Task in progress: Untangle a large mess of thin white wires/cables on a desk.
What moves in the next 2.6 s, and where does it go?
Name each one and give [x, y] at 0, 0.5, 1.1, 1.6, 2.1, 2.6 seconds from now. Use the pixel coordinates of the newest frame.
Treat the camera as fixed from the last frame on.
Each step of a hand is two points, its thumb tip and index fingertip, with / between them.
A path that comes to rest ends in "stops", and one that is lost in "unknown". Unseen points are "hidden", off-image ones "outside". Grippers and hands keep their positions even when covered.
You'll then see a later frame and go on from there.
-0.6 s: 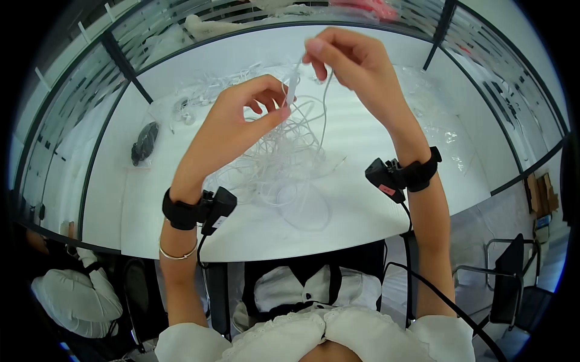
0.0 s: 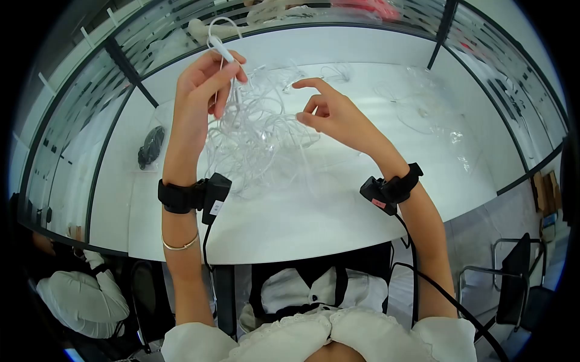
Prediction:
tangled bundle of white cables: [256, 134] [269, 150] [267, 149] [250, 142] [256, 142] [298, 125]
left hand: [232, 64]/[243, 64] [240, 99]/[258, 96] [239, 99]/[234, 97] [224, 89]/[229, 100] [247, 110]/[248, 107] [277, 135]/[271, 116]
right hand: [300, 117]/[295, 91] [292, 109]/[288, 121] [412, 28]/[387, 34] [362, 99]/[366, 98] [258, 116]/[264, 99] [349, 25]/[335, 44]

